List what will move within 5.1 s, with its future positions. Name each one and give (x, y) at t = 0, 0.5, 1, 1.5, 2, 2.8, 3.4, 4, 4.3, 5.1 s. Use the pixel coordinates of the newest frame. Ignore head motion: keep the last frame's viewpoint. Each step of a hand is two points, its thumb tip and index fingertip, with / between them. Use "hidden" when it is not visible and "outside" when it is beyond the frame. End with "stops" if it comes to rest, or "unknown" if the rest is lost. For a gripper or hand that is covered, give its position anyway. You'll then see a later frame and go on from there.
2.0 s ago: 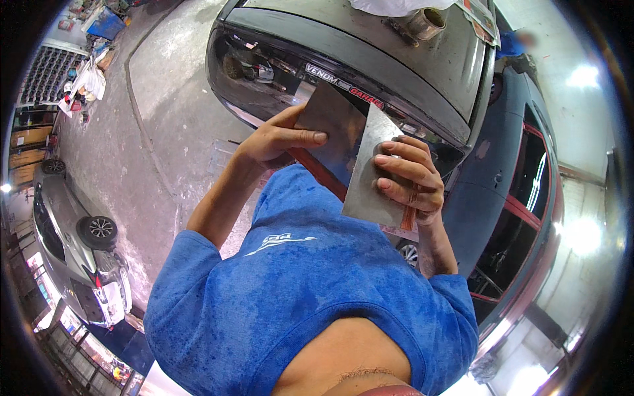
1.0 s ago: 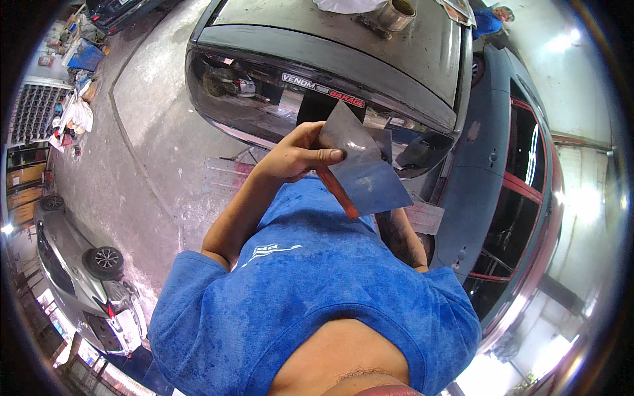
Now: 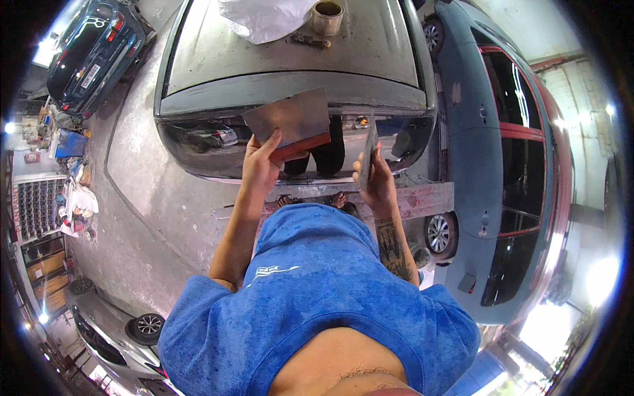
wide steel putty scraper with orange handle: (290, 123) (295, 122) (234, 54) (248, 196) (231, 179) (237, 178) (236, 208) (248, 219) stops
smudged steel putty scraper with orange handle: (369, 155) (339, 116) outside outside (360, 52) (336, 114) (312, 116) (293, 105) (271, 109) (249, 109)
left hand: (276, 132)/(280, 118) (303, 135)/(300, 122) (225, 64)/(235, 56) (235, 201)/(240, 192) (218, 187)/(224, 180) (223, 186)/(230, 180) (227, 215)/(229, 209) (238, 224)/(240, 221) stops
right hand: (378, 149)/(366, 143) (343, 115)/(348, 102) outside outside (361, 38)/(363, 38) (344, 114)/(343, 112) (313, 112)/(323, 102) (293, 101)/(298, 94) (275, 103)/(280, 96) (252, 103)/(259, 102)

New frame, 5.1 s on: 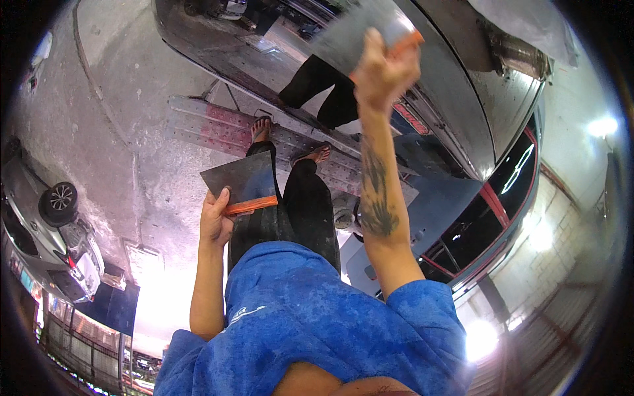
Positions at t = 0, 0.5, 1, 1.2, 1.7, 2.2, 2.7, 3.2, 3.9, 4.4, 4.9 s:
wide steel putty scraper with orange handle: (243, 184) (239, 183) (235, 183) (232, 182) (233, 181) (232, 177) (230, 174) stops
smudged steel putty scraper with orange handle: (365, 40) (342, 10) (327, 8) (376, 50) (354, 25) outside outside outside outside outside outside
left hand: (225, 190)/(226, 179) (222, 190)/(223, 180) (216, 191)/(218, 180) (214, 190)/(216, 179) (215, 188)/(217, 176) (214, 183)/(216, 171) (212, 181)/(215, 168) (208, 186)/(209, 173) stops
right hand: (381, 39)/(391, 47) (365, 9)/(381, 26) (343, 5)/(357, 11) (384, 40)/(397, 45) (369, 16)/(381, 25) outside outside outside outside outside outside

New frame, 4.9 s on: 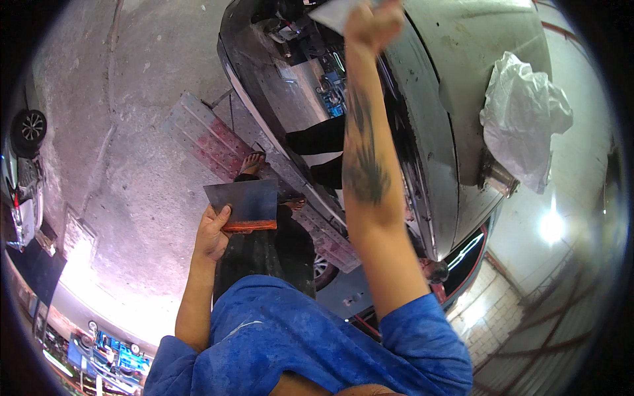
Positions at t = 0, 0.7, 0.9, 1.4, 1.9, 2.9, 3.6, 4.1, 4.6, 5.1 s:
wide steel putty scraper with orange handle: (245, 205) (298, 254) (306, 257) (329, 276) (339, 283) (330, 287) (336, 289) (337, 289) (326, 285) (318, 283)
smudged steel putty scraper with orange handle: (345, 13) (360, 274) (360, 272) (424, 280) (429, 270) (428, 262) (427, 264) (427, 257) (428, 250) (428, 232)
left hand: (225, 207)/(228, 196) (295, 227)/(307, 204) (311, 235)/(315, 214) (341, 259)/(340, 240) (351, 269)/(348, 251) (341, 272)/(337, 249) (345, 274)/(340, 256) (343, 275)/(339, 257) (329, 271)/(327, 251) (317, 267)/(318, 248)
right hand: (375, 8)/(385, 11) (357, 286)/(367, 273) (364, 285)/(369, 279) (429, 282)/(429, 279) (434, 272)/(435, 267) (433, 265)/(435, 260) (431, 265)/(433, 262) (431, 257)/(431, 255) (432, 251)/(433, 250) (430, 237)/(432, 237)

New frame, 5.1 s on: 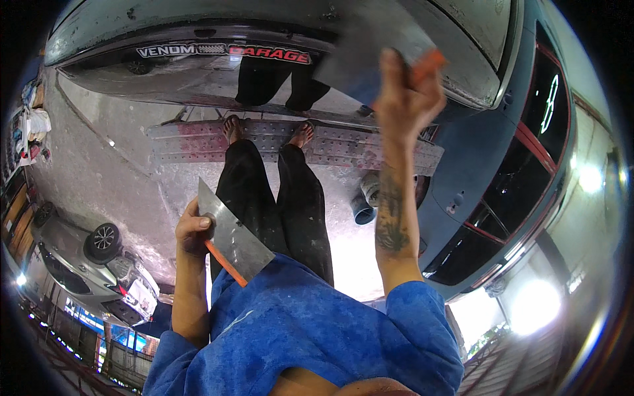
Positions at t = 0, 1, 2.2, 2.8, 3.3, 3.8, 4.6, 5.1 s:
wide steel putty scraper with orange handle: (233, 238) (234, 232) (203, 230) (193, 230) (179, 226) (162, 226) (142, 229) (104, 184)
smudged steel putty scraper with orange handle: (379, 55) (305, 36) (251, 25) (220, 28) (289, 52) (177, 15) (75, 38) (41, 91)
left hand: (202, 222)/(214, 193) (203, 218)/(215, 193) (174, 219)/(187, 196) (166, 220)/(181, 193) (154, 220)/(169, 194) (142, 219)/(153, 195) (127, 226)/(132, 204) (96, 190)/(103, 159)
right hand: (391, 59)/(402, 57) (324, 27)/(339, 30) (258, 11)/(281, 19) (220, 12)/(241, 17) (285, 29)/(303, 28) (175, 2)/(192, 3) (74, 27)/(80, 22) (40, 100)/(37, 84)

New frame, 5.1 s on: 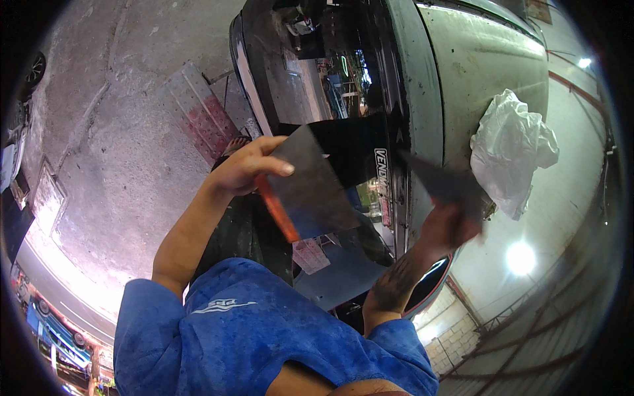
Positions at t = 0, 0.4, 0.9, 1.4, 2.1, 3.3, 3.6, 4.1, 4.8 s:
wide steel putty scraper with orange handle: (305, 186) (310, 217) (317, 266) (266, 233) (227, 220) (300, 245) (320, 288) (341, 325) (345, 331)
smudged steel putty scraper with orange handle: (446, 185) (358, 243) (330, 256) (416, 180) (403, 15) (380, 264) (394, 281) (398, 266) (402, 262)
left hand: (286, 172)/(306, 155) (300, 203)/(319, 183) (299, 244)/(318, 229) (248, 209)/(268, 193) (200, 202)/(221, 180) (316, 220)/(340, 190) (338, 275)/(343, 262) (355, 321)/(355, 310) (355, 329)/(354, 320)
right hand: (444, 193)/(453, 185) (355, 254)/(360, 243) (341, 259)/(337, 233) (427, 181)/(433, 185) (416, 16)/(425, 24) (384, 274)/(385, 270) (398, 283)/(400, 281) (403, 269)/(406, 266) (406, 265)/(409, 263)

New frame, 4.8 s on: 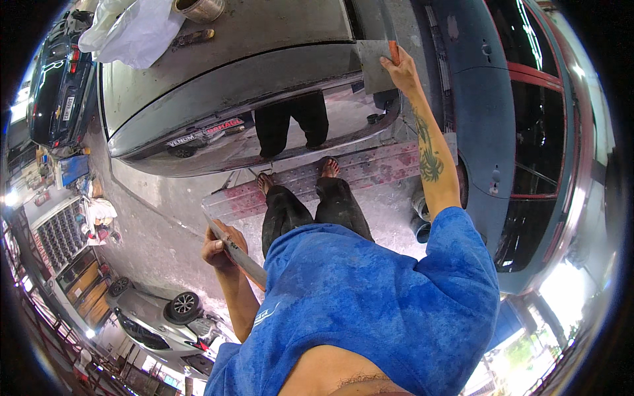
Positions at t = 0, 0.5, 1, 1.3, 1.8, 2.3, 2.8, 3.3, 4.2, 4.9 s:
wide steel putty scraper with orange handle: (236, 251) (278, 215) (290, 210) (268, 219) (252, 241) (239, 233) (244, 235) (250, 238) (259, 234) (263, 234)
smudged steel putty scraper with orange handle: (377, 65) (339, 91) (349, 97) (353, 100) (328, 100) (337, 89) (344, 83) (340, 91) (344, 87) (341, 82)
left hand: (215, 247)/(223, 237) (252, 207)/(261, 184) (261, 198)/(271, 174) (242, 205)/(247, 181) (230, 227)/(236, 216) (220, 219)/(232, 215) (224, 220)/(235, 217) (230, 222)/(243, 218) (239, 217)/(253, 214) (243, 216)/(252, 214)
right hand: (385, 58)/(388, 51) (345, 92)/(344, 78) (364, 172)/(360, 161) (363, 100)/(369, 100) (342, 104)/(343, 107) (353, 94)/(356, 96) (357, 89)/(362, 90) (355, 94)/(359, 92) (359, 89)/(362, 86) (357, 84)/(361, 82)

